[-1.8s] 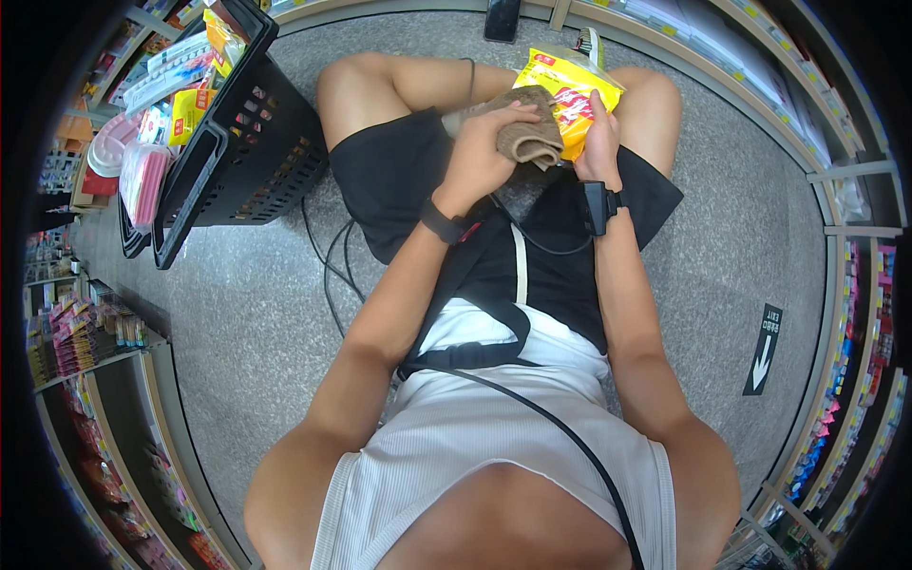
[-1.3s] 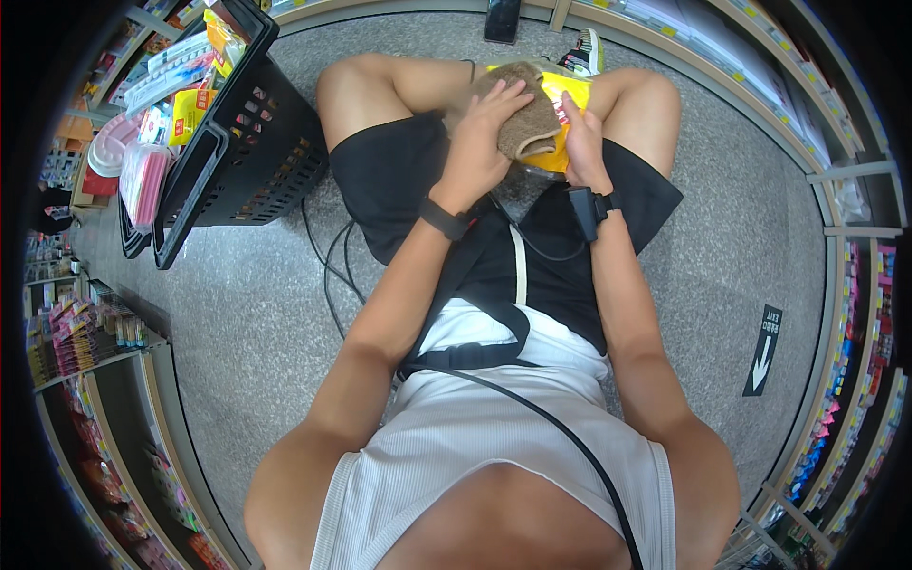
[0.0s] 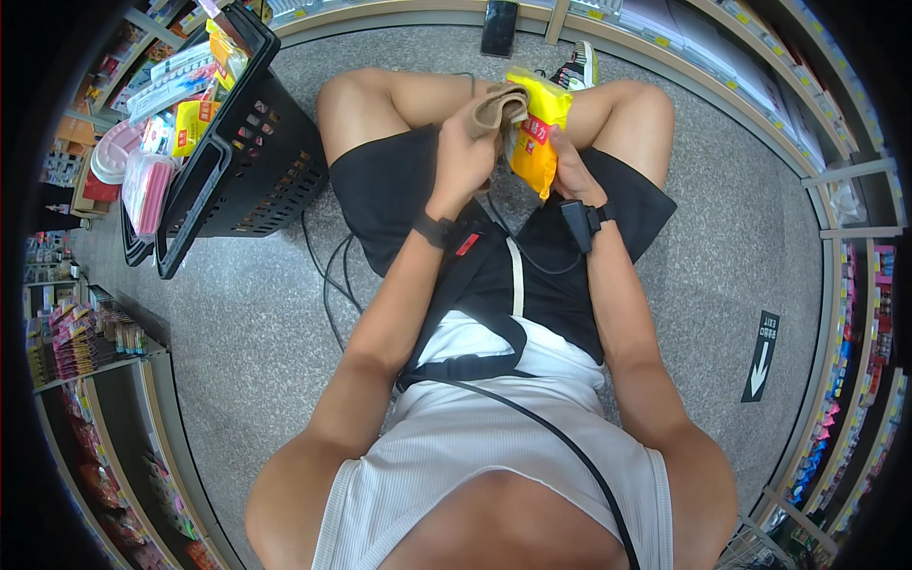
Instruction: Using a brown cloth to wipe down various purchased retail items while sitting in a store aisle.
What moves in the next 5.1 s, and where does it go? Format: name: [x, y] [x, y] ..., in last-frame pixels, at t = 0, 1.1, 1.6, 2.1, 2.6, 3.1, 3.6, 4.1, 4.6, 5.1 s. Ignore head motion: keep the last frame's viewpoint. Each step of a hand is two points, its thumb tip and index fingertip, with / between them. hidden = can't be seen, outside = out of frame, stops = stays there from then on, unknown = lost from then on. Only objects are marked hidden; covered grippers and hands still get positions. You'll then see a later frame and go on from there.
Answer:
brown cloth: [494, 111] [510, 135] [512, 141] [494, 142] [494, 115] [547, 148] [485, 113] [427, 108] [521, 123] [543, 161]
yellow plastic packet: [539, 128] [563, 124] [562, 115] [542, 106] [553, 112] [547, 95] [545, 97] [541, 105] [545, 84] [539, 94]
left hand: [498, 120]/[504, 95] [497, 144]/[511, 114] [518, 141]/[522, 121] [510, 137]/[500, 105] [494, 123]/[492, 89] [539, 159]/[552, 127] [465, 101]/[465, 86] [409, 106]/[405, 96] [525, 138]/[525, 94] [543, 176]/[560, 137]
right hand: [557, 117]/[524, 111] [609, 103]/[553, 88] [586, 100]/[552, 91] [560, 107]/[548, 99] [571, 103]/[554, 92] [575, 103]/[549, 101] [553, 106]/[527, 100] [587, 101]/[562, 86] [566, 104]/[539, 93] [582, 103]/[541, 101]

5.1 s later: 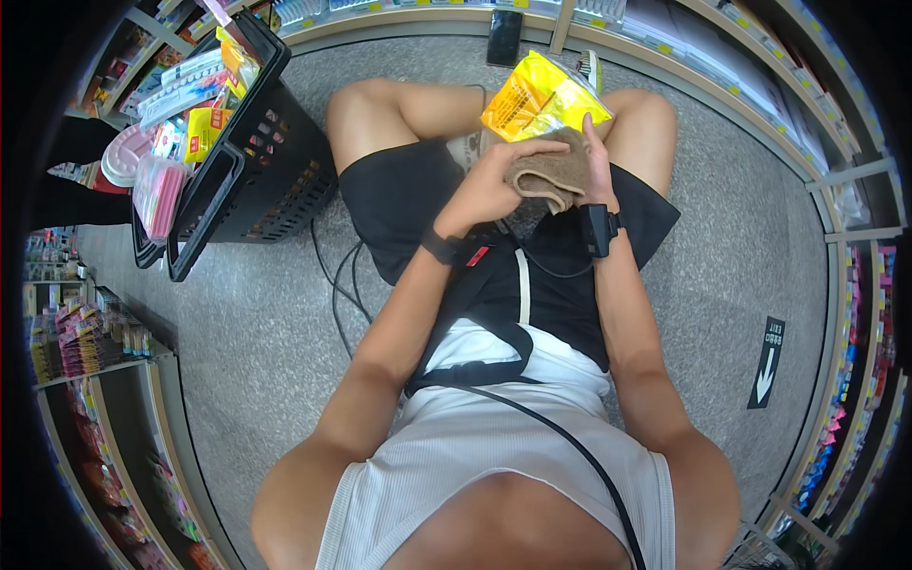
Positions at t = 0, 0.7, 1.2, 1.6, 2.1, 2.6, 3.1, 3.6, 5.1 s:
brown cloth: [549, 171] [468, 113] [522, 146] [509, 147] [476, 108] [528, 153] [512, 144] [248, 134] [158, 160]
yellow plastic packet: [544, 104] [534, 135] [564, 131] [572, 123] [545, 131] [556, 111] [553, 91] [193, 41] hidden
flat white box with flower print: [178, 101] [178, 101] [178, 101] [178, 101] [178, 101] [178, 101] [178, 101] [178, 101] [175, 66]
left hand: [549, 186]/[565, 147] [479, 118]/[467, 82] [531, 168]/[537, 135] [504, 154]/[518, 125] [497, 126]/[483, 84] [536, 182]/[553, 146] [485, 145]/[492, 90] [251, 116]/[211, 84] [144, 155]/[139, 142]
right hand: [587, 113]/[547, 112] [573, 115]/[547, 112] [589, 114]/[557, 110] [614, 116]/[579, 103] [593, 113]/[562, 107] [590, 111]/[558, 108] [587, 102]/[571, 93] [253, 54]/[239, 23] [210, 86]/[184, 75]

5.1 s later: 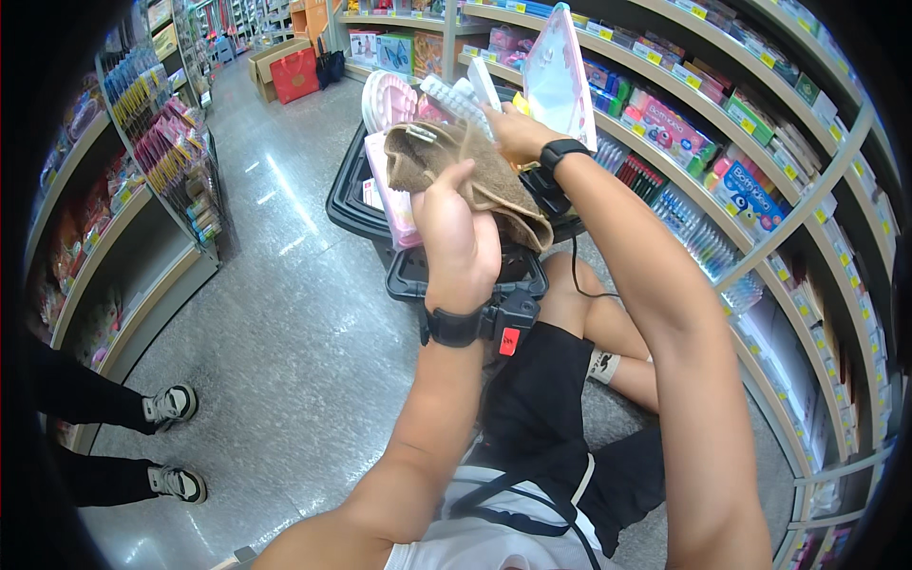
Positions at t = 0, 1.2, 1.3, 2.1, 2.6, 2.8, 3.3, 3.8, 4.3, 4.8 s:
brown cloth: [467, 174] [638, 414] [632, 414] [605, 337] [615, 344] [612, 345] [611, 345] [604, 329] [628, 331] [678, 403]
flat white box with flower print: [483, 85] [655, 367] [647, 368] [651, 375] [675, 376] [670, 376] [670, 377] [660, 374] [666, 377] [659, 360]
left hand: [467, 156]/[462, 133] [632, 338]/[654, 340] [630, 341]/[648, 343] [619, 340]/[623, 327] [627, 353]/[623, 327] [623, 347]/[615, 321] [622, 350]/[616, 323] [617, 344]/[610, 319] [633, 343]/[632, 328] [663, 404]/[686, 389]
right hand: [493, 141]/[482, 102] [670, 378]/[683, 364] [662, 380]/[663, 370] [674, 386]/[670, 376] [692, 392]/[689, 384] [692, 392]/[689, 383] [691, 392]/[687, 383] [699, 394]/[680, 374] [700, 398]/[685, 380] [684, 394]/[675, 380]

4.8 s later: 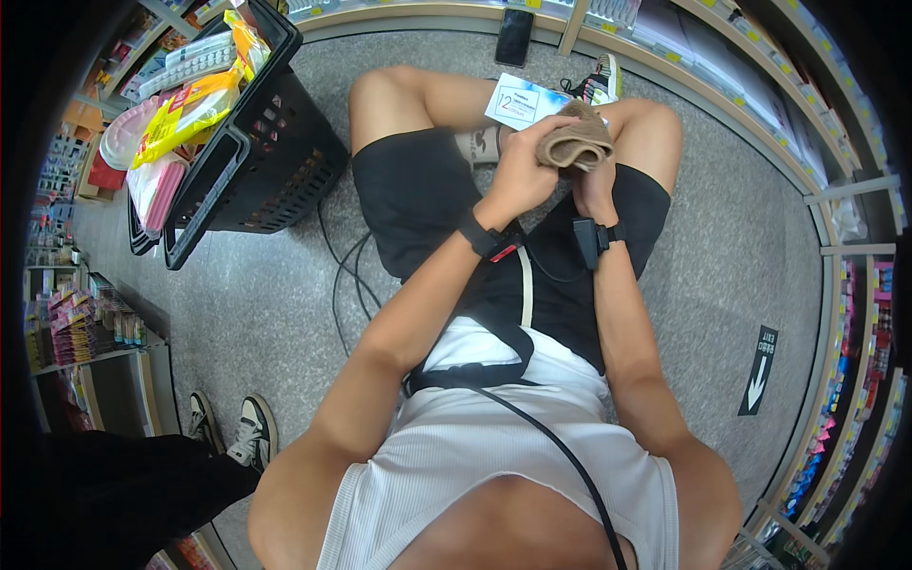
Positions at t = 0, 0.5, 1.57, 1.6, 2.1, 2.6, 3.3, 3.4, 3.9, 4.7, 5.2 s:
brown cloth: [576, 140] [446, 102] [539, 121] [548, 129] [448, 95] [518, 131] [475, 118] [491, 125] [494, 122] [510, 142] [511, 152]
flat white box with flower print: [533, 107] [538, 119] [505, 95] [513, 96] [540, 115] [553, 120] [520, 122] [534, 131] [548, 138] [571, 152] [590, 146]
left hand: [558, 150]/[574, 119] [457, 102]/[450, 85] [518, 128]/[520, 99] [530, 139]/[538, 109] [461, 102]/[451, 86] [522, 140]/[523, 109] [502, 130]/[497, 110] [512, 136]/[504, 112] [518, 136]/[508, 109] [518, 149]/[514, 119] [515, 160]/[515, 130]
right hand: [592, 127]/[573, 118] [596, 123]/[568, 113] [579, 123]/[552, 115] [581, 123]/[555, 115] [606, 121]/[572, 110] [580, 120]/[561, 110] [537, 133]/[535, 139] [541, 132]/[549, 130] [569, 123]/[562, 117] [586, 126]/[579, 124] [611, 126]/[594, 119]

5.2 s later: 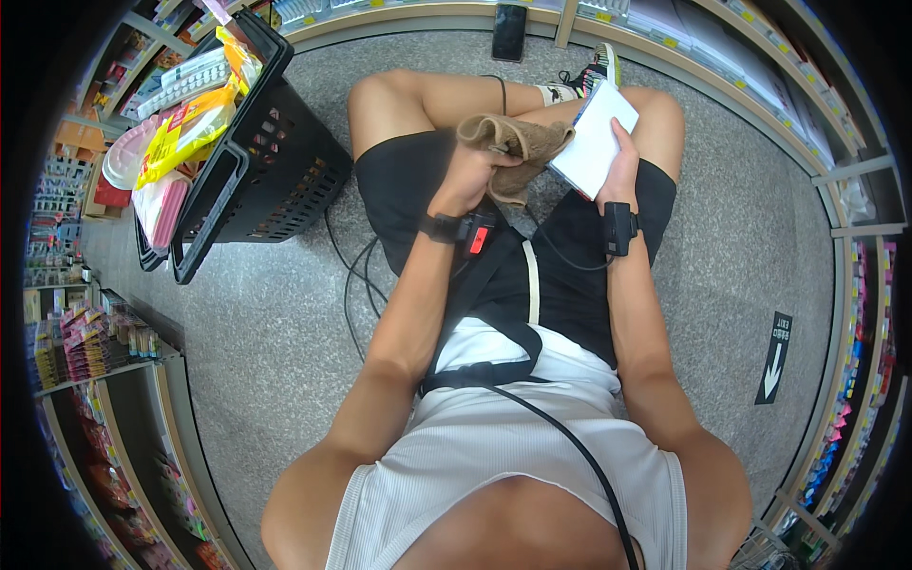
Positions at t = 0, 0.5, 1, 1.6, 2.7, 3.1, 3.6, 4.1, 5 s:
brown cloth: [513, 148] [512, 145] [478, 128] [510, 107] [491, 135] [512, 117] [526, 176] [552, 212] [548, 206]
flat white box with flower print: [593, 138] [593, 123] [577, 123] [545, 146] [567, 133] [543, 159] [563, 132] [569, 130] [575, 131]
left hand: [518, 156]/[516, 126] [519, 152]/[517, 122] [483, 128]/[465, 103] [516, 119]/[514, 93] [478, 126]/[481, 103] [506, 130]/[511, 106] [531, 143]/[549, 130] [530, 208]/[558, 142] [528, 208]/[561, 143]
right hand: [613, 116]/[595, 110] [638, 119]/[594, 90] [617, 113]/[565, 94] [566, 121]/[531, 124] [598, 114]/[556, 106] [563, 122]/[528, 123] [596, 115]/[558, 106] [599, 115]/[556, 104] [597, 114]/[563, 114]

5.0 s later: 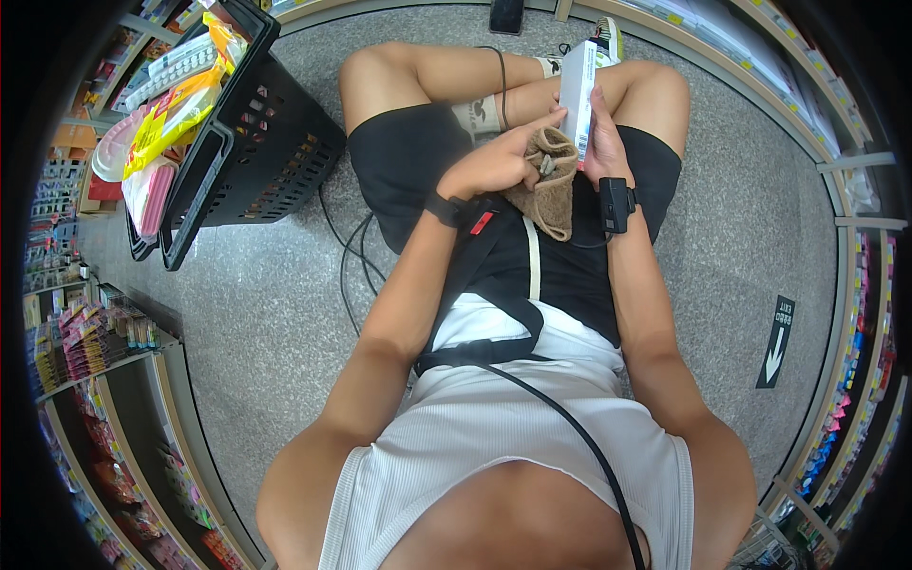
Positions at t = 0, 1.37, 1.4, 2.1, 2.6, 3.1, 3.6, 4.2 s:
brown cloth: [549, 178] [479, 85] [482, 87] [497, 116] [503, 108] [499, 122] [463, 81] [463, 94]
flat white box with flower print: [577, 103] [551, 134] [551, 134] [575, 121] [562, 135] [573, 124] [535, 168] [552, 156]
left hand: [528, 180]/[562, 114] [495, 94]/[482, 72] [500, 97]/[488, 74] [483, 107]/[487, 85] [501, 110]/[499, 87] [479, 100]/[491, 90] [472, 95]/[463, 74] [467, 97]/[457, 74]
right hand: [600, 85]/[564, 86] [554, 100]/[542, 100] [553, 101]/[540, 101] [587, 90]/[570, 86] [564, 100]/[550, 102] [584, 90]/[569, 87] [524, 139]/[511, 127] [537, 128]/[527, 119]

